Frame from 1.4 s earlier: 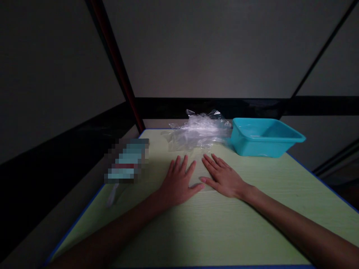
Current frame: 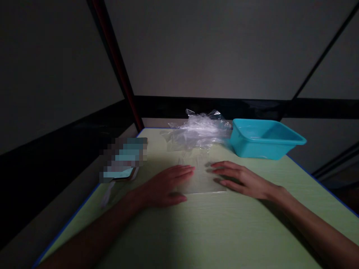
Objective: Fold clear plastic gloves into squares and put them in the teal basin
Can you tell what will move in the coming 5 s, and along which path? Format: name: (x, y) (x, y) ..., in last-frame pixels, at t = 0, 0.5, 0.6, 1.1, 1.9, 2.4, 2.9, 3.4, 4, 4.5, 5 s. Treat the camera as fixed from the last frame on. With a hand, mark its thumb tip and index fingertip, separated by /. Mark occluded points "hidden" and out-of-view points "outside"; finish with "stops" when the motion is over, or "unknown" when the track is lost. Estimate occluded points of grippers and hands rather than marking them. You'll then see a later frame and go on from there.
left hand: (187, 202)/(197, 175) (183, 199)/(192, 180) (183, 200)/(192, 181) (184, 200)/(191, 182) (183, 200)/(190, 183) (184, 199)/(191, 183) (184, 199)/(192, 183) (186, 202)/(195, 180) (190, 197)/(198, 183) (199, 195)/(198, 187) (190, 189)/(197, 183)
right hand: (222, 183)/(211, 175) (225, 193)/(227, 199) (225, 192)/(228, 198) (225, 190)/(227, 196) (225, 189)/(221, 193) (227, 190)/(222, 194) (226, 184)/(220, 186) (225, 180)/(220, 181) (224, 184)/(222, 187) (223, 181)/(220, 183) (224, 187)/(218, 183)

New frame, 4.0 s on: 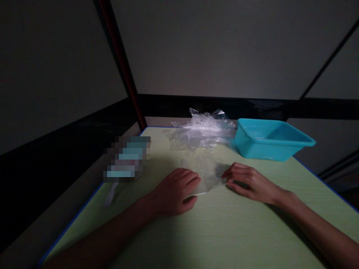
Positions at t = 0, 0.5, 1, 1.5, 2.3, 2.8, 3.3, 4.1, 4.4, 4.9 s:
clear plastic glove: (205, 173) (205, 174) (205, 173) (204, 173) (203, 172) (204, 173) (206, 176) (217, 208) (220, 218) (213, 214)
left hand: (194, 198)/(202, 183) (203, 195)/(202, 188) (194, 190)/(202, 183) (196, 189)/(204, 183) (192, 192)/(203, 175) (191, 189)/(205, 180) (194, 191)/(207, 181) (197, 208)/(211, 210) (199, 194)/(219, 202) (196, 187)/(214, 199)
right hand: (229, 185)/(227, 188) (228, 182)/(225, 184) (229, 188)/(222, 183) (223, 189)/(208, 176) (220, 187)/(206, 176) (221, 188)/(207, 172) (226, 189)/(209, 182) (240, 189)/(244, 219) (240, 181)/(236, 207) (233, 186)/(229, 207)

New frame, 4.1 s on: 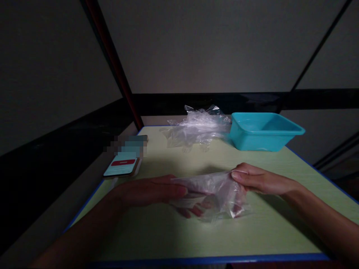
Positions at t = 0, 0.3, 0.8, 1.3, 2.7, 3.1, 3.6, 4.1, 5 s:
clear plastic glove: (211, 196) (215, 205) (209, 203) (209, 208) (204, 182) (205, 184) (205, 184) stops
left hand: (190, 195)/(205, 198) (194, 184)/(214, 191) (192, 180)/(209, 189) (196, 183)/(215, 196) (196, 168)/(203, 172) (198, 170)/(199, 174) (190, 165)/(191, 171) (187, 162)/(186, 163) (185, 160)/(183, 165)
right hand: (232, 177)/(237, 205) (232, 171)/(229, 195) (227, 176)/(224, 196) (227, 175)/(243, 212) (219, 161)/(222, 177) (217, 162)/(223, 181) (218, 161)/(226, 177) (220, 163)/(223, 169) (219, 161)/(224, 168)

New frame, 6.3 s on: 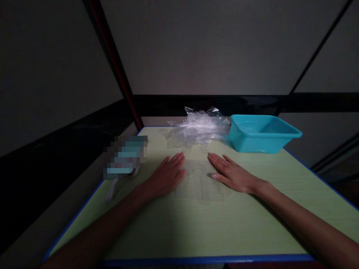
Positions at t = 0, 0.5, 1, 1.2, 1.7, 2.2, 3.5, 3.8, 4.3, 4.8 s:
clear plastic glove: (200, 180) (202, 180) (205, 182) (207, 185) (205, 189) (205, 189) (204, 191) (205, 190) (207, 191) (208, 189)
left hand: (184, 172)/(186, 159) (187, 173)/(191, 158) (192, 182)/(197, 167) (192, 184)/(197, 169) (189, 181)/(194, 166) (184, 180)/(191, 165) (196, 186)/(201, 167) (197, 195)/(202, 172) (198, 201)/(206, 180) (214, 225)/(226, 195)
right hand: (212, 177)/(208, 158) (221, 162)/(211, 158) (221, 160)/(214, 161) (221, 161)/(216, 163) (221, 166)/(218, 167) (219, 178)/(207, 163) (212, 200)/(201, 168) (214, 202)/(202, 170) (219, 174)/(205, 162) (224, 155)/(211, 157)

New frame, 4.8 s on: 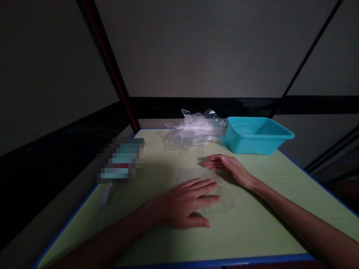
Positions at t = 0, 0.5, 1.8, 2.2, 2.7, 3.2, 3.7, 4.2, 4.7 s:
clear plastic glove: (205, 192) (201, 192) (202, 192) (201, 191) (198, 187) stops
left hand: (210, 228)/(223, 198) (172, 165)/(179, 166) (173, 177)/(181, 181) (174, 174)/(183, 175) (179, 170)/(187, 163) (178, 169)/(185, 167) (177, 172)/(183, 164) (186, 184)/(193, 168) (188, 185)/(192, 166)
right hand: (221, 157)/(208, 159) (214, 180)/(206, 181) (217, 166)/(210, 166) (217, 165)/(213, 167) (221, 175)/(221, 174) (219, 171)/(222, 173) stops

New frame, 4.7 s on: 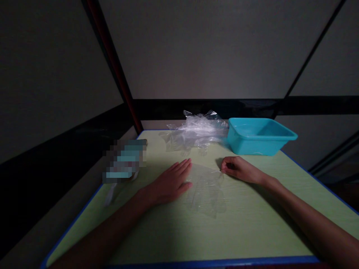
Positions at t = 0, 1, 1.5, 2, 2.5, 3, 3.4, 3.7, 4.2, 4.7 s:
clear plastic glove: (201, 188) (200, 188) (200, 195) (197, 202) (198, 201) (200, 186) (200, 181) (200, 181) (199, 180) (204, 182)
left hand: (191, 185)/(195, 166) (181, 164)/(185, 156) (181, 164)/(184, 158) (182, 164)/(185, 157) (182, 165)/(187, 158) (180, 163)/(184, 157) (179, 162)/(183, 157) (180, 162)/(184, 158) (180, 163)/(184, 158) (203, 197)/(204, 173)
right hand: (222, 171)/(225, 173) (225, 173)/(225, 176) (235, 187)/(232, 191) (235, 208)/(232, 213) (212, 177)/(203, 171) (215, 170)/(207, 162) (216, 184)/(207, 162) unknown

